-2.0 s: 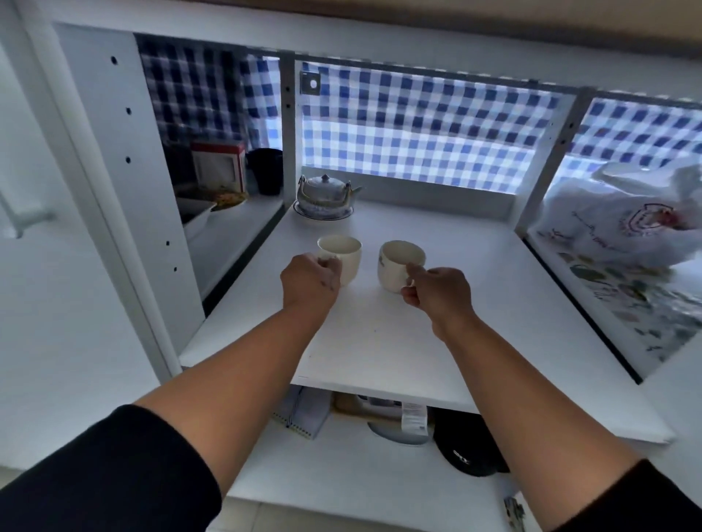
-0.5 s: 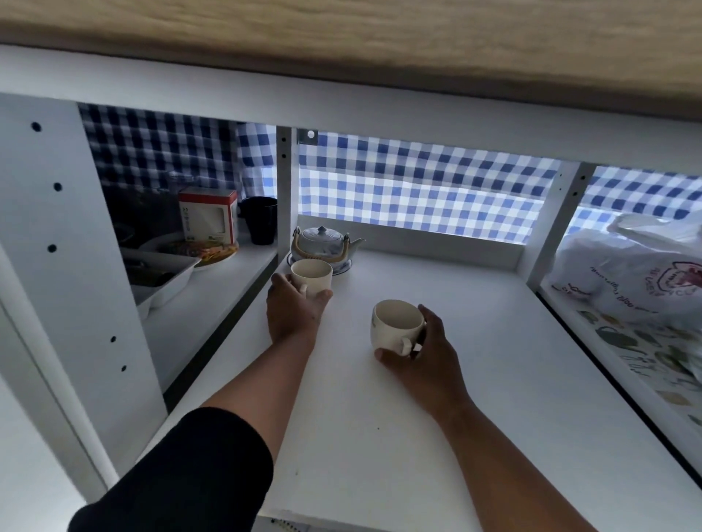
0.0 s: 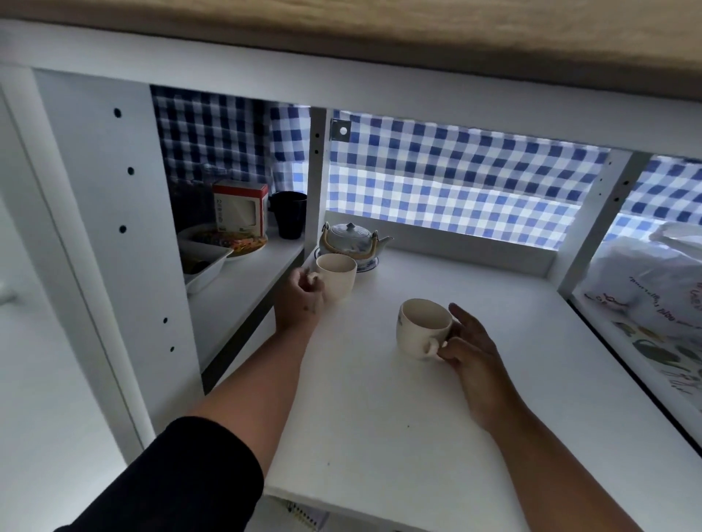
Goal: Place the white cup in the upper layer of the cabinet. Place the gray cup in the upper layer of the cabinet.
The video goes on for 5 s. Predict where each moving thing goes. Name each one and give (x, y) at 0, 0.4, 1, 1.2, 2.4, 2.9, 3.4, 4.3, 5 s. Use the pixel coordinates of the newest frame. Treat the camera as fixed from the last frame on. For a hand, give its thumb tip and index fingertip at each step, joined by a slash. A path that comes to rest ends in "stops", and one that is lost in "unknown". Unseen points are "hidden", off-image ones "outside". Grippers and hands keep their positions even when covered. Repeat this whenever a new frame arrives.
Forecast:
small white cup: (423, 328) (392, 322) (329, 303) (324, 301) stops
gray cup: hidden hidden hidden hidden (676, 64) (676, 64) (676, 64) outside (663, 81)
left hand: (317, 277)/(307, 269) (304, 276)/(287, 263) (303, 308)/(297, 285) (333, 319)/(297, 276) (318, 341)/(287, 306) (345, 355)/(321, 373) unknown
right hand: (439, 353)/(441, 304) (369, 343)/(406, 296) (335, 319)/(347, 293) (366, 299)/(360, 271) (386, 315)/(378, 304) (452, 324)/(434, 327) unknown

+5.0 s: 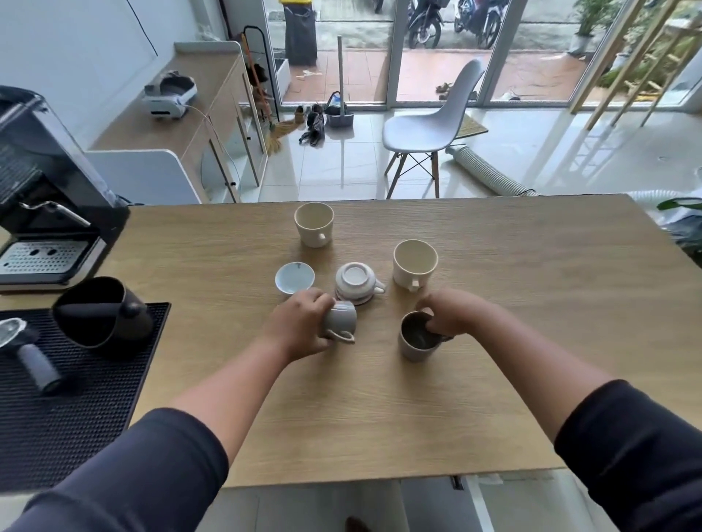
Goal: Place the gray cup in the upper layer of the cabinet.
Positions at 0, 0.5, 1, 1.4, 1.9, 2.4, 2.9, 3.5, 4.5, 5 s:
gray cup: (339, 321) (322, 333) (314, 335) (310, 335) (311, 334) (253, 411) outside (208, 474) (226, 412) (232, 389)
gray cup: (419, 336) (396, 332) (377, 337) (363, 340) (360, 340) (338, 392) outside (266, 460) (264, 399) (266, 398)
left hand: (331, 339)/(330, 307) (336, 353)/(308, 327) (331, 356)/(298, 331) (328, 352)/(290, 335) (308, 343)/(313, 365) (233, 433)/(237, 458) outside (200, 493)/(211, 503) (228, 427)/(211, 420) (236, 410)/(207, 390)
right hand: (433, 322)/(422, 313) (414, 339)/(412, 340) (385, 342)/(389, 347) (381, 344)/(384, 359) (353, 360)/(357, 368) (329, 424)/(323, 433) outside (266, 481)/(263, 489) (284, 403)/(285, 393) (265, 416)/(270, 372)

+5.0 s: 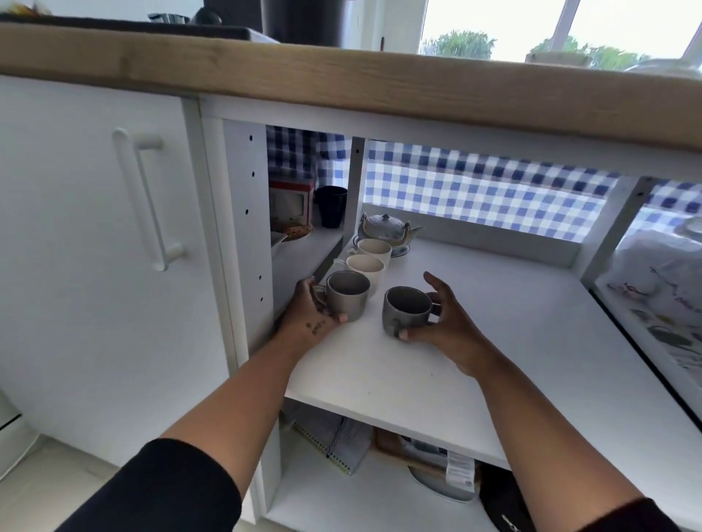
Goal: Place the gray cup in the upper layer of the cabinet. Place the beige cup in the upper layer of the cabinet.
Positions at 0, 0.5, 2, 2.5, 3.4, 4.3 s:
gray cup: (406, 312) (412, 317) (339, 322) (338, 323) (335, 301) (335, 301)
left hand: (348, 321)/(314, 282) (368, 293)/(339, 283) (354, 351)/(325, 299) (349, 353)/(322, 300) (346, 322)/(332, 317) outside
right hand: (397, 338)/(420, 277) (398, 340)/(424, 289) (371, 286)/(378, 267) (377, 308)/(377, 294) (388, 317)/(388, 312) outside

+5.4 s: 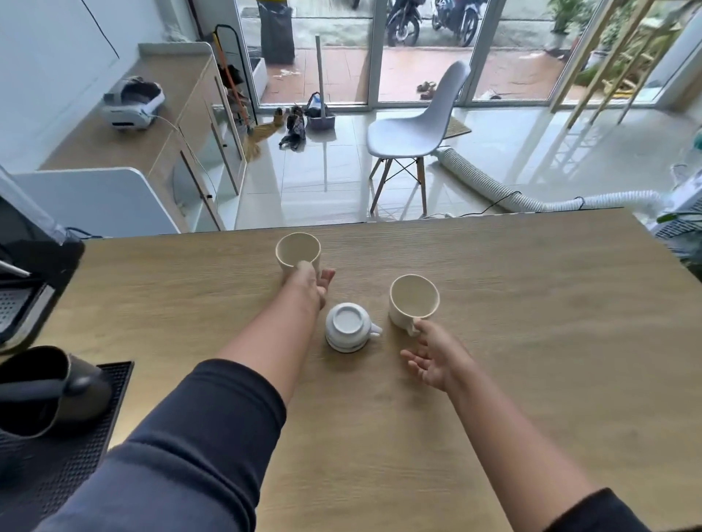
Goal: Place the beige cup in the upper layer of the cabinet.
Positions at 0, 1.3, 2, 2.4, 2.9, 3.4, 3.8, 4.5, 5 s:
large beige cup: (298, 255) (284, 296) outside outside (277, 475) (276, 462) (275, 454) (264, 465) (256, 456)
large beige cup: (414, 303) (429, 313) outside outside (324, 464) (318, 439) (315, 441) (309, 440) (268, 406)
left hand: (309, 269)/(318, 265) (272, 320)/(282, 329) outside outside (271, 482)/(274, 495) (265, 463)/(271, 475) (285, 470)/(251, 452) (281, 474)/(249, 448) (272, 460)/(242, 444)
right hand: (412, 320)/(410, 332) (429, 331)/(422, 344) outside outside (327, 484)/(326, 495) (324, 454)/(319, 462) (336, 449)/(342, 433) (312, 456)/(315, 406) (263, 414)/(274, 387)

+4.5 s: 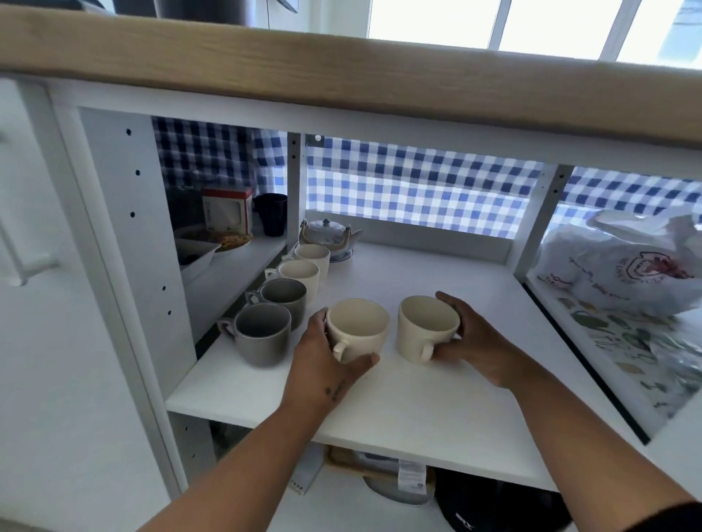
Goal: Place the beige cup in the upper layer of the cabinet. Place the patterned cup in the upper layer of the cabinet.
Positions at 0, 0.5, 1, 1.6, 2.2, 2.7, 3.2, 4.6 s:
large beige cup: (356, 328) (344, 318) (344, 317) (360, 320) (352, 299) (344, 295) (344, 295) hidden
large beige cup: (427, 328) (370, 273) (350, 271) (347, 266) (347, 266) (347, 266) hidden hidden
left hand: (378, 356)/(336, 307) (363, 341)/(324, 306) (361, 340)/(322, 305) (367, 355)/(336, 320) (371, 352)/(339, 335) (372, 351)/(340, 337) (337, 359)/(329, 355) (514, 55)/(515, 64)
right hand: (426, 361)/(435, 299) (356, 293)/(378, 264) (359, 276)/(388, 257) (367, 345)/(357, 306) (345, 314)/(357, 283) (362, 289)/(392, 262) (396, 325)/(390, 335) (596, 94)/(586, 100)

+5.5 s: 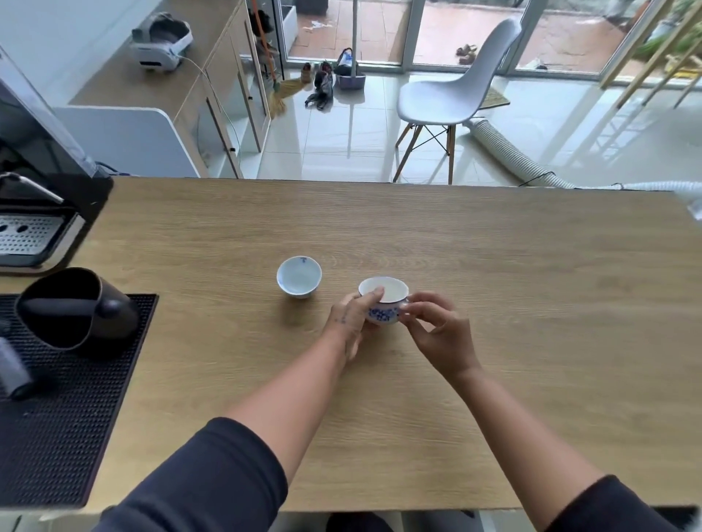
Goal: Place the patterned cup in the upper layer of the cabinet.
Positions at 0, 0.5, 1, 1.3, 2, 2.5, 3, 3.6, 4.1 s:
pale blue handleless cup: (298, 276) (298, 276) (298, 276) (298, 276) (295, 288) (197, 458) outside (225, 488) (215, 466)
blue patterned cup with handle: (383, 299) (392, 320) (386, 323) (385, 323) (380, 327) (336, 483) outside (302, 486) (266, 420)
left hand: (384, 288)/(380, 294) (381, 322)/(382, 306) (306, 318)/(286, 308) (321, 310)/(269, 276) (318, 303)/(278, 276) (228, 486)/(174, 435) outside (246, 503)/(216, 476) (234, 471)/(202, 457)
right hand: (403, 315)/(404, 307) (404, 351)/(409, 330) (409, 353)/(412, 328) (390, 355)/(397, 292) (368, 359)/(384, 304) (304, 531)/(354, 446) outside (281, 512)/(303, 472) (249, 439)/(270, 406)

